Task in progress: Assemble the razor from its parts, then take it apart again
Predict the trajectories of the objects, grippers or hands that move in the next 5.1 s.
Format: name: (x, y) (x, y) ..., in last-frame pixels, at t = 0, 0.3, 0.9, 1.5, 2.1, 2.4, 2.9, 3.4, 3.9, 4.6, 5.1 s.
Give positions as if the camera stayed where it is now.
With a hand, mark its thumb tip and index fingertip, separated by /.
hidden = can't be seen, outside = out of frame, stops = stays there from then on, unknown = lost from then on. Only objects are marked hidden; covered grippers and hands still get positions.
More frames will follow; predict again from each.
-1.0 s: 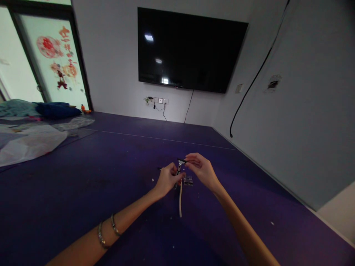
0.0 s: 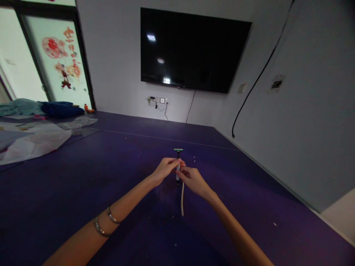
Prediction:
black and grey razor handle: (178, 166) (179, 174) (175, 186) (178, 188) stops
small black razor head: (163, 168) (163, 168) (163, 168) (163, 168) (162, 168) (163, 168) (163, 168) (180, 169) (189, 170) (191, 177) (191, 177)
left hand: (182, 160)/(185, 164) (170, 155)/(167, 159) (162, 153)/(161, 156) (160, 161)/(161, 161) (163, 170)/(165, 169) (161, 169)/(163, 170) (161, 169)/(162, 169) (177, 170)/(178, 169) (186, 172)/(187, 171) (188, 185)/(191, 172) (187, 185)/(190, 176)
right hand: (177, 171)/(179, 180) (180, 177)/(183, 187) (177, 188)/(179, 194) (182, 178)/(187, 187) (191, 173)/(194, 181) (191, 173)/(194, 180) (192, 171)/(194, 179) (191, 170)/(189, 170) (192, 171)/(191, 171) (195, 177)/(192, 177) (194, 178)/(190, 178)

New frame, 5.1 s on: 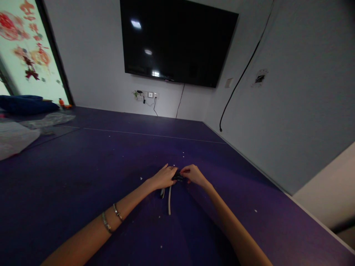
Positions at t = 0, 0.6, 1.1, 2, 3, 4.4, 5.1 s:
black and grey razor handle: (163, 191) (163, 191) (163, 191) (162, 189) (166, 172) (225, 188) (225, 187)
long curved white handle: (169, 195) (169, 195) (169, 195) (169, 195) (169, 195) (171, 191) (177, 183)
left hand: (176, 181)/(179, 172) (175, 181)/(179, 173) (178, 182)/(181, 171) (167, 180)/(163, 182) (169, 176)/(164, 178) (173, 189)/(169, 191) (176, 182)/(173, 185)
right hand: (182, 174)/(179, 175) (181, 175)/(178, 176) (183, 172)/(181, 172) (183, 170)/(181, 171) (173, 168)/(172, 169) (222, 182)/(224, 186) (199, 172)/(198, 172)

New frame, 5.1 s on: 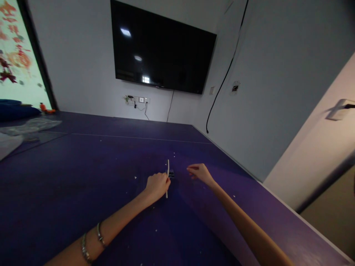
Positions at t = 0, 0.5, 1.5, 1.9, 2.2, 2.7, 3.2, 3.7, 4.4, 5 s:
long curved white handle: (168, 178) (177, 178) (218, 181) stops
bunch of razor cartridges: (171, 174) (171, 174) (170, 175) (171, 175) (176, 176) (183, 179) (221, 175) (222, 177) stops
left hand: (168, 178)/(165, 182) (178, 180)/(174, 180) (170, 178)/(170, 171) (170, 177)/(170, 170) (175, 180)/(176, 168) (183, 185)/(183, 169) (162, 179)/(161, 171) (162, 180)/(162, 174) (158, 177)/(158, 172) (131, 175)/(131, 169)
right hand: (188, 169)/(187, 169) (176, 171)/(175, 169) (215, 176)/(216, 180) (213, 174)/(215, 177) (197, 175)/(194, 168) (186, 186)/(182, 174) (224, 180)/(218, 171) (225, 183)/(219, 174) (213, 170)/(212, 167) (181, 182)/(180, 175)

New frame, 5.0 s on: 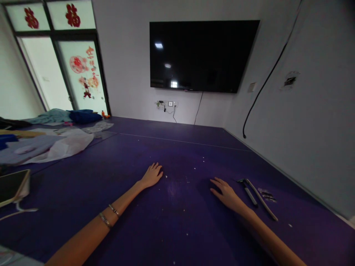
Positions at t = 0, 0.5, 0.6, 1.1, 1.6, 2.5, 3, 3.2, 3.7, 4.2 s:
black and grey razor handle: (249, 194) (249, 194) (249, 194) (249, 194) (248, 192) (245, 184) (210, 173) (204, 175) (198, 176) (181, 175)
left hand: (162, 172)/(162, 167) (162, 173)/(162, 168) (162, 173)/(162, 168) (162, 173)/(162, 167) (162, 172)/(162, 167) (168, 168)/(169, 167) (208, 173)/(206, 183) (208, 172)/(206, 181) (199, 172)/(196, 180) (181, 172)/(179, 174)

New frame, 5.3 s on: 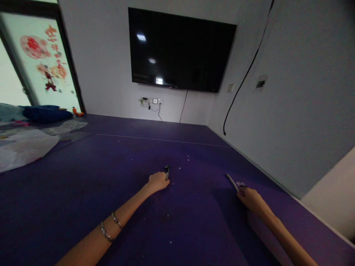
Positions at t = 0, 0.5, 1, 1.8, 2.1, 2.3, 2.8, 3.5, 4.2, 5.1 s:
long curved white handle: (236, 187) (214, 183) (180, 181) (177, 180) stops
bunch of razor cartridges: (242, 185) (242, 185) (242, 185) (242, 185) (242, 185) (242, 185) (243, 186) (244, 186) (215, 177) (187, 175)
left hand: (169, 180)/(165, 182) (171, 180)/(165, 183) (170, 180)/(165, 182) (170, 180)/(166, 182) (170, 180)/(166, 181) (168, 175)/(165, 179) (163, 173)/(161, 177) (162, 174)/(161, 179) stops
right hand: (238, 193)/(237, 195) (215, 184)/(213, 189) (180, 182)/(180, 184) (176, 180)/(178, 180) (175, 179)/(177, 181) (179, 176)/(179, 177) (238, 186)/(227, 175) (249, 191)/(237, 181) (218, 181)/(211, 170) (188, 180)/(181, 169)

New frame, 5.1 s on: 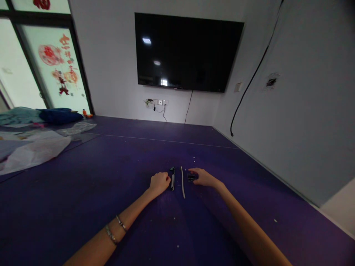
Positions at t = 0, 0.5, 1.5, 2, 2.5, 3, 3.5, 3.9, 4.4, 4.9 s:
black and grey razor handle: (172, 180) (172, 180) (172, 180) (172, 180) (172, 180) (172, 180) (172, 180) (173, 179) (172, 178) (164, 170)
left hand: (168, 178)/(167, 180) (168, 177)/(167, 180) (169, 177)/(167, 180) (167, 175)/(166, 178) (158, 171)/(157, 165) unknown
right hand: (195, 182)/(187, 171) (195, 182)/(187, 171) (197, 181)/(191, 170) (200, 176)/(196, 168) (209, 181)/(207, 176) unknown

